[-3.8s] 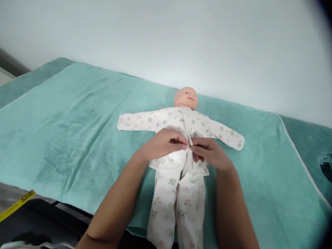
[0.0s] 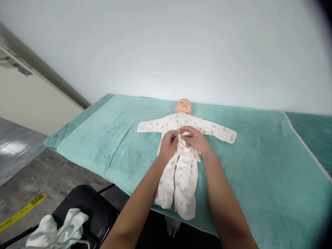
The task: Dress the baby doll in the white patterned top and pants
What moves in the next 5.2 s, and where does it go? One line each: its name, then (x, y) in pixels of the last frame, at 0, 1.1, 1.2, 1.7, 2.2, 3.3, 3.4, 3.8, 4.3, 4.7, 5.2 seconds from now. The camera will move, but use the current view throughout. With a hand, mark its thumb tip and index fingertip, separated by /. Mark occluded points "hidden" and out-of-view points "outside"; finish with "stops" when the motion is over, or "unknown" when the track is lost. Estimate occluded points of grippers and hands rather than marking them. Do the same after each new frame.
left hand: (177, 137)/(179, 134) (177, 153)/(181, 147) (176, 154)/(181, 150) (159, 157)/(164, 149) (147, 146)/(148, 145) (142, 122)/(141, 125) (142, 122)/(141, 124) (140, 123)/(139, 122) (135, 131)/(135, 126) (138, 137)/(135, 131) (137, 142)/(134, 135)
right hand: (182, 137)/(180, 131) (194, 145)/(193, 140) (195, 149)/(194, 142) (196, 163)/(194, 157) unknown

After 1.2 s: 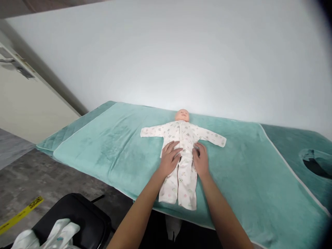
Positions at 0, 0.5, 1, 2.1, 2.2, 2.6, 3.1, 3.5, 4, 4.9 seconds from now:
left hand: (179, 155)/(183, 150) (163, 158)/(167, 151) (152, 148)/(153, 148) (145, 128)/(143, 130) (146, 128)/(143, 130) (143, 129)/(142, 127) (140, 135)/(139, 131) (142, 141)/(138, 136) (141, 145)/(138, 139) (142, 145)/(140, 139)
right hand: (194, 150)/(193, 144) (195, 162)/(193, 158) unknown

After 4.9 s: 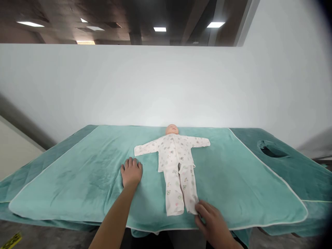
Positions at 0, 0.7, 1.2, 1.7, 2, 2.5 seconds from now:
white patterned baby top: (175, 151) (175, 151) (175, 151) (175, 151) (177, 148) (178, 142)
white patterned baby pants: (181, 189) (181, 189) (181, 188) (181, 188) (181, 177) (180, 177)
left hand: (139, 164)/(136, 159) (138, 164)/(136, 160) (138, 163)/(136, 159) (152, 159)/(151, 156) (167, 149)/(163, 145) (166, 143)/(165, 143)
right hand: (198, 215)/(195, 217) (184, 172)/(179, 174) (183, 175)/(176, 173) (191, 147)/(190, 149) (186, 146)/(185, 143) (187, 144)/(187, 140)

